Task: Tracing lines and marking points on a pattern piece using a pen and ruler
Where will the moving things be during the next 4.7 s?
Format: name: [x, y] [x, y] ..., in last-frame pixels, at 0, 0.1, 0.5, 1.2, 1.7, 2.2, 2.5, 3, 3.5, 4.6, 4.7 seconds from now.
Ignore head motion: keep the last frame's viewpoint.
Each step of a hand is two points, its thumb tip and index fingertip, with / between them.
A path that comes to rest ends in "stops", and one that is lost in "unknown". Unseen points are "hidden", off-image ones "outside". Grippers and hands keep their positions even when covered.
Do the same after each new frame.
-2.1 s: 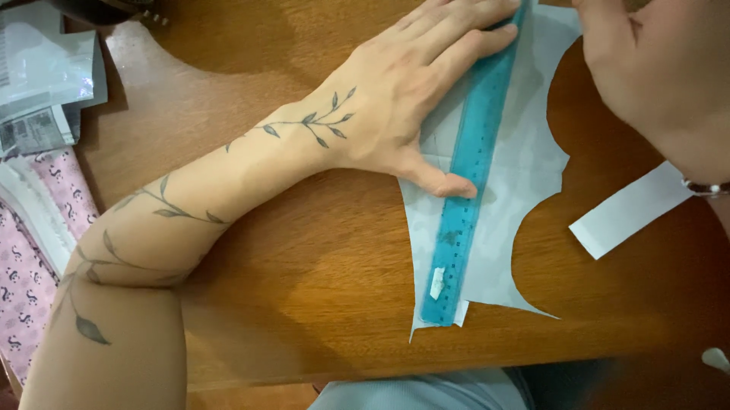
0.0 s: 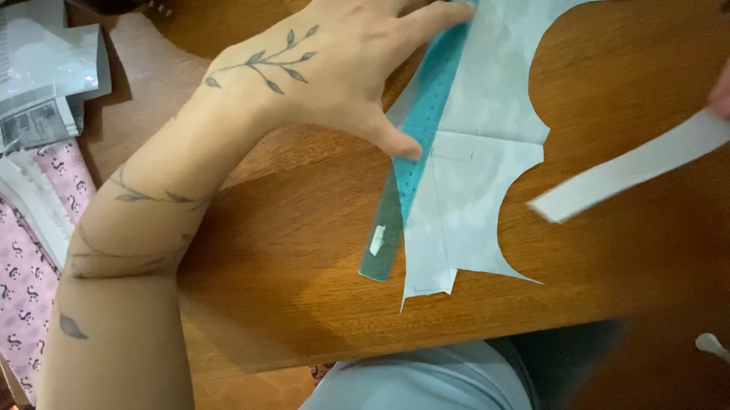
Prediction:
translucent blue ruler: [424, 120] [424, 119] [429, 116] [429, 116] [429, 116] [429, 116] [341, 129] [331, 114] stops
white paper strip: hidden hidden [500, 126] [504, 91] [510, 77] [504, 81] [504, 85] stops
clear orange ballpoint pen: hidden hidden hidden [576, 56] [561, 86] stops
left hand: [418, 160]/[464, 10] [412, 156]/[457, 17] [481, 148]/[477, 63] [499, 168]/[502, 31] [502, 182]/outside [481, 183]/outside [391, 177]/outside [411, 162]/outside [403, 162]/outside stops

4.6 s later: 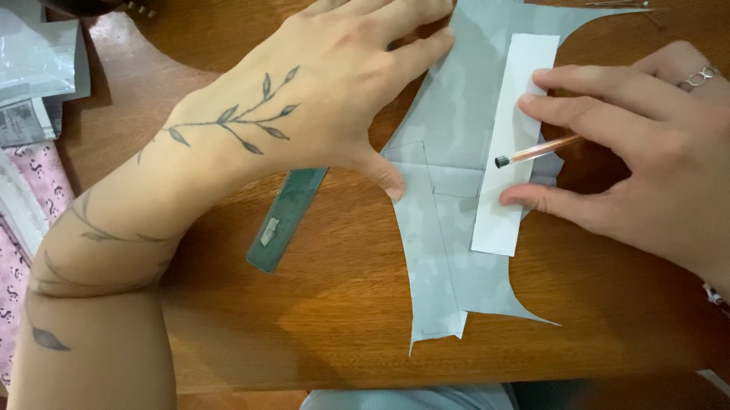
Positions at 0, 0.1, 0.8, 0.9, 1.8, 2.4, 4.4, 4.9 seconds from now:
white paper strip: [514, 143] [515, 144] [522, 97] [517, 93] [509, 91] [513, 95] [452, 212] [450, 214]
clear orange ballpoint pen: [571, 138] [571, 138] [561, 72] [558, 70] [554, 66] [561, 71] [473, 204] [473, 204]
left hand: [396, 208]/[441, 39] [397, 210]/[441, 39] [393, 211]/[440, 44] [393, 208]/[444, 39] [393, 204]/[439, 40] [452, 186]/[484, 101] unknown
right hand: [495, 193]/[528, 98] [495, 194]/[529, 98] [502, 152]/[514, 48] [504, 148]/[514, 43] [490, 176]/[507, 41] [496, 173]/[511, 37] [452, 293]/[444, 187] [450, 298]/[442, 187]

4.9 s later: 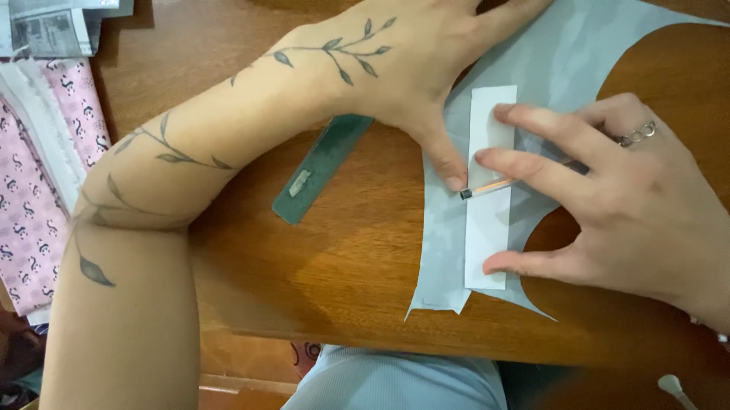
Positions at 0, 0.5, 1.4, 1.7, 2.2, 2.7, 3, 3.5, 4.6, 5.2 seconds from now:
clear orange ballpoint pen: [516, 180] [513, 176] [512, 173] [522, 176] [515, 145] outside [637, 12] [612, 60] [592, 94] [628, 32]
right hand: [474, 271]/[488, 160] [472, 266]/[486, 160] [476, 269]/[487, 156] [474, 269]/[493, 150] [476, 267]/[496, 126] [692, 54]/[711, 13] [577, 20]/[579, 30] [512, 86]/[517, 86] [511, 133]/[502, 92] [570, 68]/[598, 42]

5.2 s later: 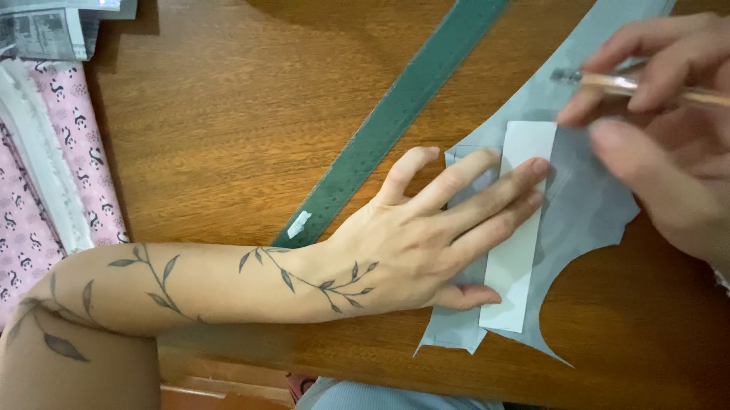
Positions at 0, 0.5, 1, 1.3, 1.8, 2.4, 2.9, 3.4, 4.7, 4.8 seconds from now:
clear orange ballpoint pen: [673, 91] [645, 124] [646, 118] [644, 115] [642, 111] [641, 111] [663, 110] [664, 110] [680, 296] [682, 314]
left hand: [490, 296]/[535, 191] [491, 296]/[531, 193] [498, 293]/[533, 192] [491, 294]/[533, 192] [500, 298]/[533, 191] [505, 296]/[516, 199] [503, 301]/[518, 201] [505, 301]/[516, 205] [497, 296]/[517, 199] [493, 300]/[515, 210]
right hand: [604, 118]/[640, 98] [531, 130]/[539, 134] [535, 122]/[541, 127] [543, 114]/[546, 120] [545, 113]/[549, 113] [546, 114]/[552, 114] [585, 118]/[589, 113] [583, 123]/[603, 110] unknown

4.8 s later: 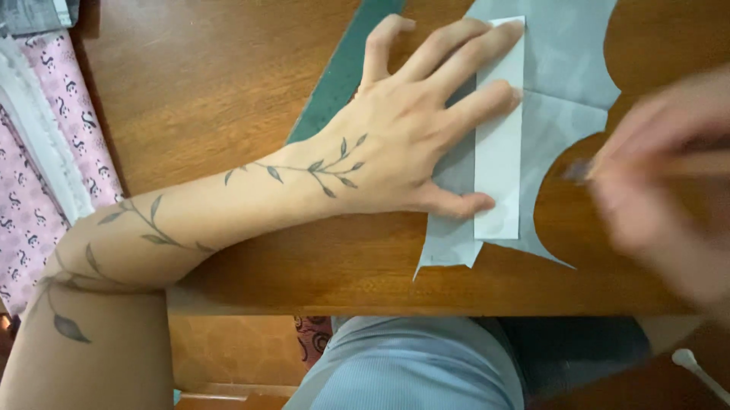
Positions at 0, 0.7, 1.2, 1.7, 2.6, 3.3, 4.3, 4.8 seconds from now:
white paper strip: [500, 130] [501, 143] [502, 139] [503, 137] [502, 137] [504, 135] [564, 54] [559, 48]
clear orange ballpoint pen: [679, 166] [602, 274] [612, 274] [623, 272] [627, 265] [690, 260] [666, 75] [670, 55]
left hand: [491, 208]/[501, 103] [493, 227]/[510, 93] [494, 231]/[515, 90] [494, 228]/[523, 81] [495, 223]/[519, 80] [495, 228]/[510, 87] [458, 244]/[505, 10] [455, 246]/[508, 5]
right hand: [589, 170]/[611, 198] [506, 247]/[511, 252] [523, 240]/[531, 245] [542, 245]/[549, 250] [551, 240]/[560, 243] [630, 238]/[654, 249] [561, 135]/[573, 22] [551, 139]/[572, 4]

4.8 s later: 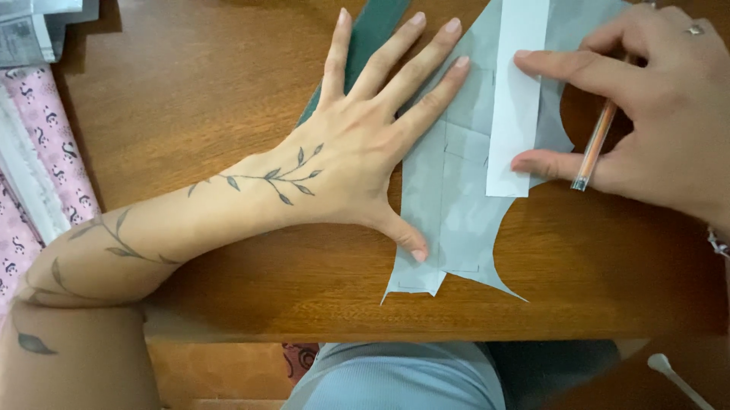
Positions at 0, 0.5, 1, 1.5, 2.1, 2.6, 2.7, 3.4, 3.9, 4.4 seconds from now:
white paper strip: [517, 92] [517, 92] [521, 88] [530, 79] [529, 78] [531, 77] [532, 80] [538, 71] [545, 65] [543, 64]
clear orange ballpoint pen: [610, 105] [613, 106] [618, 101] [628, 99] [626, 100] [630, 101] [626, 105] [636, 90] outside outside
left hand: [427, 273]/[468, 60] [429, 272]/[471, 55] [431, 272]/[469, 55] [430, 273]/[471, 57] [433, 272]/[473, 57] [432, 273]/[473, 57] [442, 272]/[474, 52] [530, 143]/[576, 4] [551, 137]/[572, 13] [554, 127]/[564, 8]
right hand: [513, 173]/[527, 55] [513, 170]/[529, 54] [515, 166]/[534, 48] [521, 161]/[545, 35] [519, 166]/[546, 34] [524, 170]/[550, 36] [523, 175]/[549, 40] [524, 179]/[559, 59] outside outside

